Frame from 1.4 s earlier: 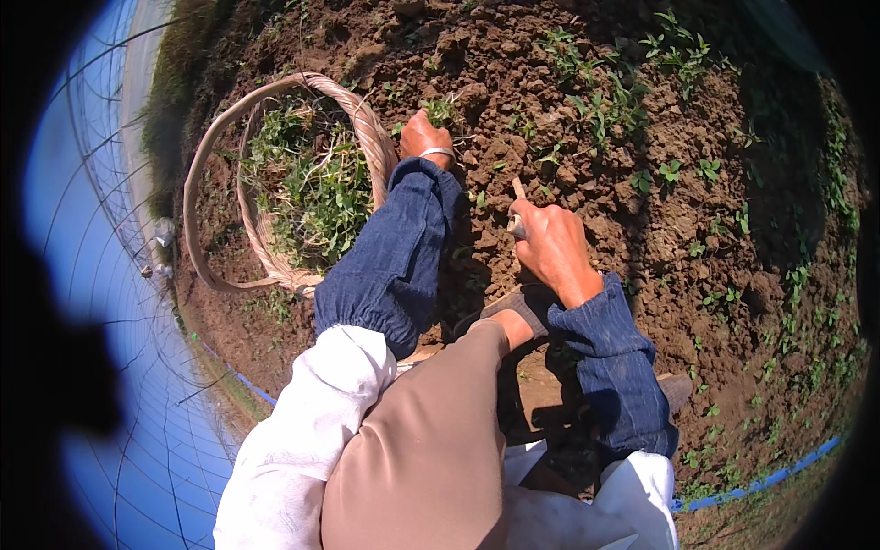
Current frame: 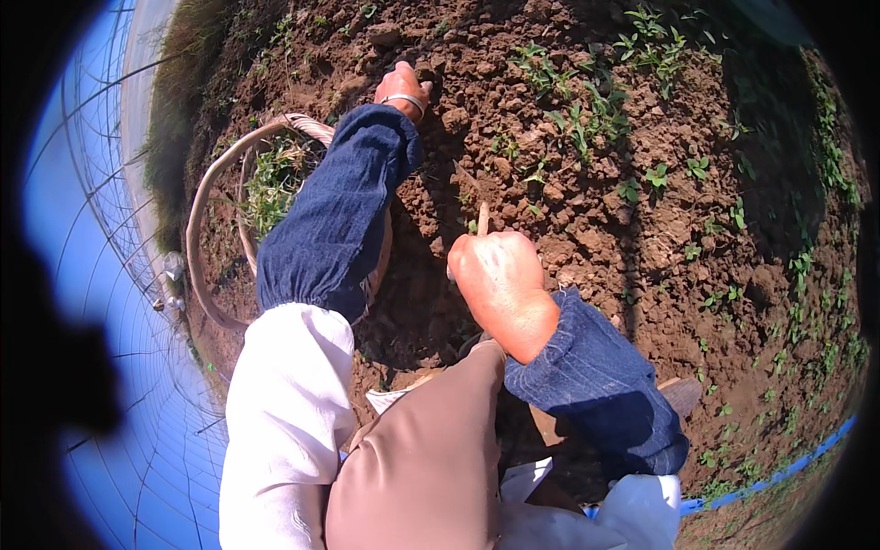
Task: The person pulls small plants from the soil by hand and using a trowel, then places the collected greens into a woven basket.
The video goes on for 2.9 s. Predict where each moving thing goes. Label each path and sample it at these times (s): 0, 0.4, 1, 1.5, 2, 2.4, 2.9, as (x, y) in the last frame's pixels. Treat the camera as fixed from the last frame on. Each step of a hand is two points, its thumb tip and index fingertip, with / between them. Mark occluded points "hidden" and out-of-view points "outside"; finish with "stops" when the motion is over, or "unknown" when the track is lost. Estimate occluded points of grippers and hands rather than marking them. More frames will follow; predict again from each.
metal trowel with wooden handle: (483, 220) (512, 226) (626, 223) (612, 211) (576, 199) (596, 222) (633, 186)
leafy weed with pale root: (571, 126) (571, 126) (571, 126) (571, 126) (570, 120) (548, 118) (591, 149)
left hand: (429, 83)/(403, 79) (430, 75)/(411, 62) (507, 95)/(511, 90) (565, 129)/(560, 120) (565, 130)/(555, 117) (551, 115)/(549, 116) (592, 143)/(593, 110)
right hand: (479, 269)/(480, 266) (515, 301)/(516, 284) (627, 294)/(624, 269) (626, 266)/(623, 257) (564, 233)/(566, 223) (589, 278)/(589, 261) (647, 223)/(644, 223)

